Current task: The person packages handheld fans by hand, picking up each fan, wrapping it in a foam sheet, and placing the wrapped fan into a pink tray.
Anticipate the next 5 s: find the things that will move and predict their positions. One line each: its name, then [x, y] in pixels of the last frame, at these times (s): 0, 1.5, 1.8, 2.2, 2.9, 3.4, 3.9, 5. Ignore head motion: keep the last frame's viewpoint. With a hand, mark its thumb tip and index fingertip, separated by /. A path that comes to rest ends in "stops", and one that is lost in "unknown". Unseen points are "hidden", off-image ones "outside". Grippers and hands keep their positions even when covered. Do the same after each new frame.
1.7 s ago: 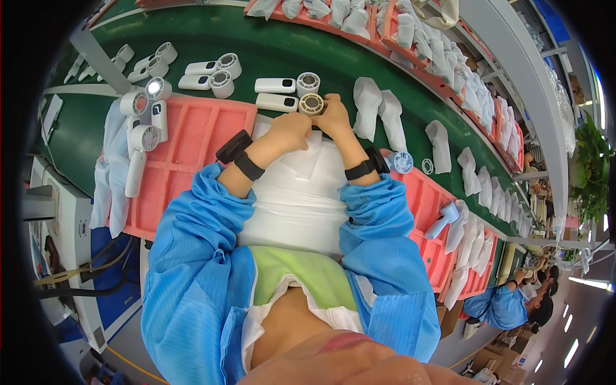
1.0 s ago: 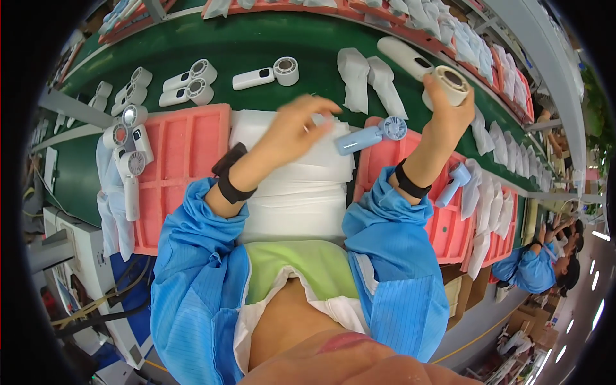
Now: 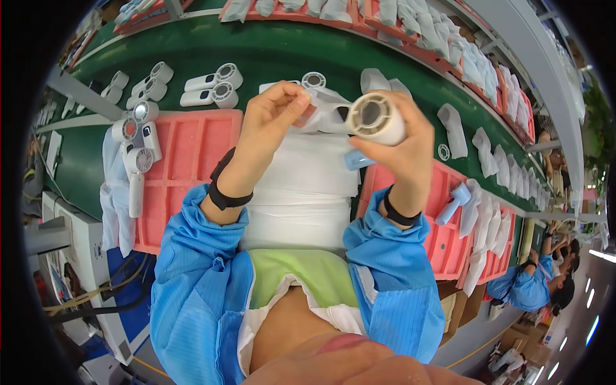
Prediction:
cream handheld fan: [361, 116] [298, 87] [311, 107] [450, 175] [435, 182] stops
white handheld fan: [296, 85] [296, 85] [296, 85] [296, 85] [321, 87] [391, 119] [294, 111] [302, 90]
white foam sleeve: [320, 111] [298, 85] [311, 107] [450, 175] [435, 182] stops
white foam sleeve: hidden hidden hidden hidden [298, 152] [310, 154] [284, 105] [309, 91]
left hand: [306, 98]/[310, 100] [298, 117]/[282, 96] [267, 81]/[263, 67] [336, 162]/[328, 151] [337, 169]/[333, 159] [324, 134]/[322, 136] [278, 94]/[282, 90] [299, 117]/[276, 90]
right hand: [354, 138]/[370, 93] [312, 119]/[328, 94] [329, 145]/[348, 122] [436, 185]/[447, 184] [329, 89]/[340, 77] [407, 131]/[423, 103] [303, 129]/[303, 84] [317, 113]/[316, 91]

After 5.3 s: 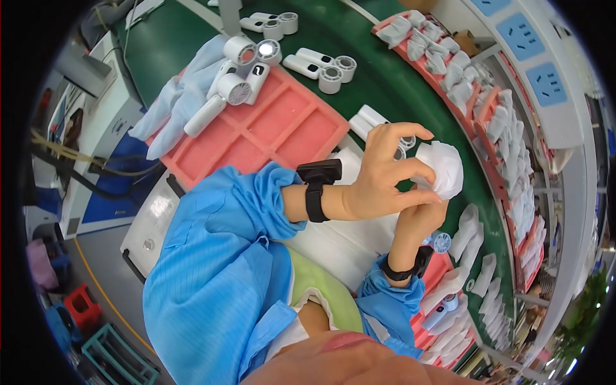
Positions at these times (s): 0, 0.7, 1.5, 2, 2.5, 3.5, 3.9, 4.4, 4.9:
white handheld fan: [438, 170] [442, 174] [450, 194] stops
white handheld fan: [218, 102] [218, 102] [222, 126] [466, 234] [460, 226] [422, 178] [435, 176] [445, 174] [444, 166]
white foam sleeve: [438, 170] [442, 174] [450, 194] stops
white foam sleeve: hidden hidden hidden [378, 209] [417, 199] [427, 165] [439, 175] [448, 175] [447, 164]
left hand: [430, 196]/[426, 177] [399, 224]/[402, 216] [395, 226]/[400, 216] [389, 220]/[386, 212] [413, 194]/[406, 190] [417, 164]/[416, 160] [413, 208]/[438, 195] [416, 196]/[438, 167] [419, 156]/[423, 139]
right hand: [416, 181]/[428, 168] [434, 190]/[445, 190] [231, 124]/[246, 104] [468, 249]/[492, 227] [444, 241]/[475, 214] [413, 188]/[437, 160] [412, 183]/[454, 166] [400, 200]/[423, 175] [417, 192]/[437, 180]

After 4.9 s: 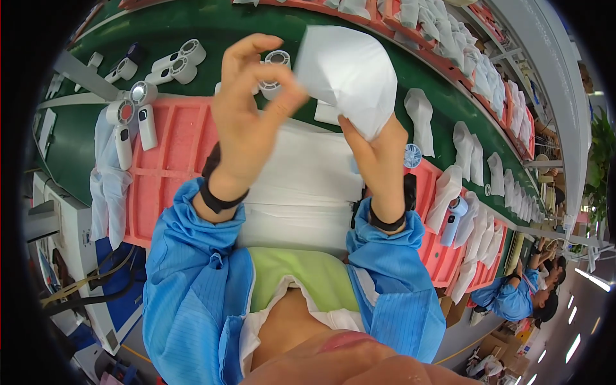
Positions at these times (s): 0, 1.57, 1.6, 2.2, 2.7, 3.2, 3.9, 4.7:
white handheld fan: [348, 82] [458, 142] stops
white handheld fan: hidden [410, 145] [409, 145] [330, 125] [358, 122] [334, 127] [346, 142] [341, 107]
light blue handheld fan: [404, 156] [404, 156] [404, 156] [404, 156] [404, 156] [378, 157] [429, 188] [429, 188]
white foam sleeve: [348, 79] [458, 142] stops
white foam sleeve: hidden [322, 150] [326, 145] [321, 100] [357, 117] [337, 118] [350, 131] [342, 107]
left hand: [304, 92]/[293, 73] [335, 130]/[332, 134] [336, 129]/[332, 132] [306, 107]/[312, 89] [346, 142]/[357, 100] [352, 151]/[353, 108] [351, 168]/[362, 135] [336, 134]/[326, 113]
right hand: [344, 125]/[358, 99] [421, 163]/[439, 122] [422, 164]/[441, 123] [332, 142]/[345, 84] [346, 134]/[369, 97] [395, 157]/[387, 142] [402, 173]/[400, 136] [334, 130]/[378, 92]

